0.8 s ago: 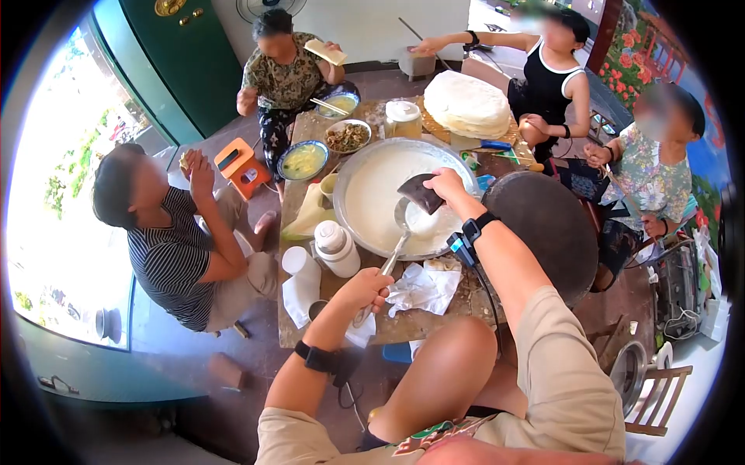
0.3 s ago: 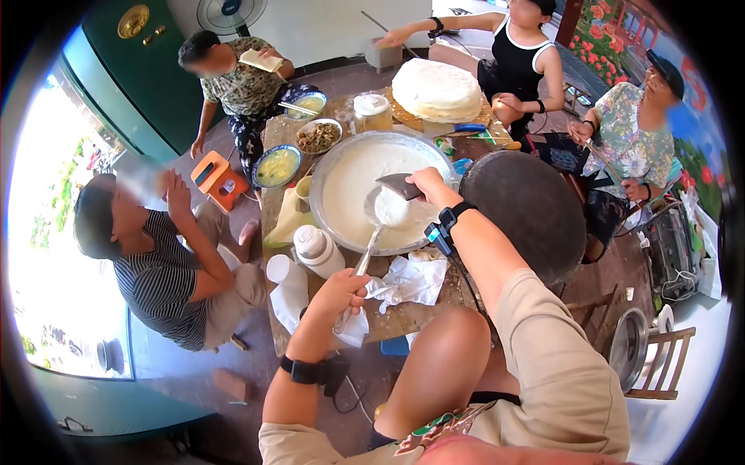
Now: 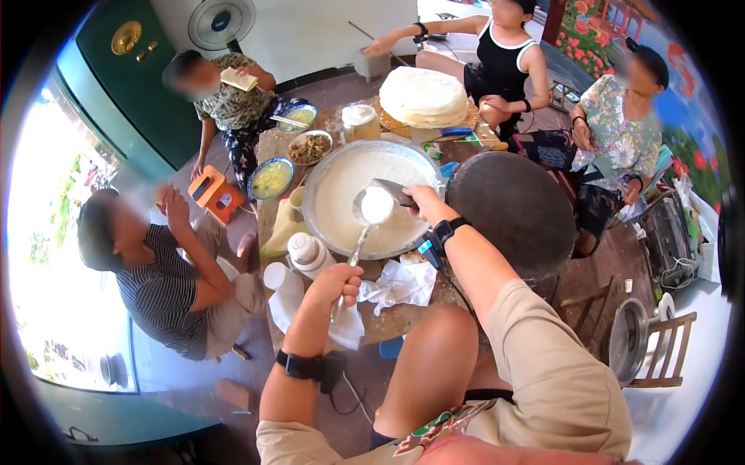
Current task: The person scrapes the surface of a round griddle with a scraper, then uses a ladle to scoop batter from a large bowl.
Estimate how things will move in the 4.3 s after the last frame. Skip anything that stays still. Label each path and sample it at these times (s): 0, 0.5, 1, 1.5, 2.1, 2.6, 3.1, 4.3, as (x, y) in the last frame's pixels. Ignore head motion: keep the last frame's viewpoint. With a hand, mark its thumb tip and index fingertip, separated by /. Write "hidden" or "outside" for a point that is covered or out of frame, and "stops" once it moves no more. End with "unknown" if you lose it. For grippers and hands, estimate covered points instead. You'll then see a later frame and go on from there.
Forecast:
long-handled metal ladle: (365, 232) (372, 223) (376, 206) (356, 195) (353, 180) (366, 173) (369, 173) (360, 222)
dark flat scraper: (393, 192) (393, 195) (391, 188) (419, 168) (425, 155) (418, 159) (404, 188) (422, 154)
left hand: (359, 268)/(358, 270) (371, 243)/(365, 247) (371, 224)/(363, 228) (345, 224)/(347, 227) (285, 218)/(295, 231) (285, 215)/(295, 224) (304, 211)/(313, 220) (343, 249)/(338, 257)
right hand: (403, 186)/(405, 190) (397, 196)/(392, 202) (393, 196)/(393, 196) (429, 161)/(426, 162) (434, 146)/(431, 146) (419, 151)/(418, 155) (408, 181)/(409, 188) (429, 143)/(438, 132)

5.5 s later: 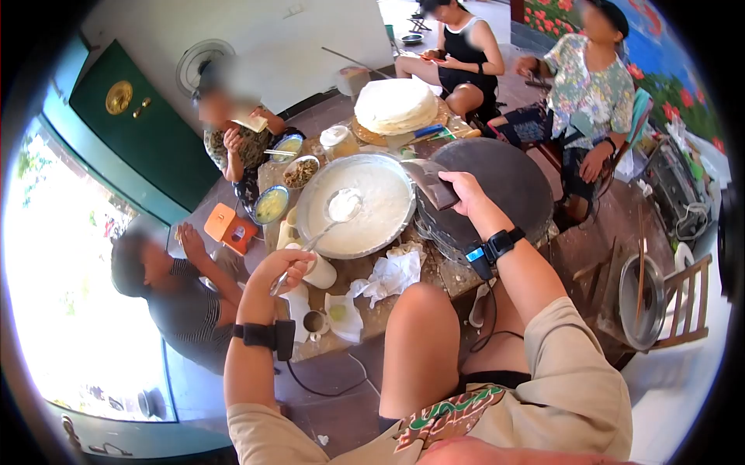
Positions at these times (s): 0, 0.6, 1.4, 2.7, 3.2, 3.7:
long-handled metal ladle: (326, 230) (338, 219) (335, 221) (311, 217) (315, 229) (320, 231)
dark flat scraper: (431, 184) (402, 183) (389, 194) (398, 190) (394, 167) (381, 181)
left hand: (308, 253)/(301, 259) (289, 254)/(299, 260) (298, 255)/(305, 259) (298, 240)/(291, 247) (305, 251)/(308, 255) (310, 252)/(314, 257)
right hand: (439, 173)/(434, 175) (410, 173)/(411, 168) (396, 187)/(396, 186) (402, 180)/(411, 169) (397, 157)/(401, 145) (384, 171)/(385, 160)

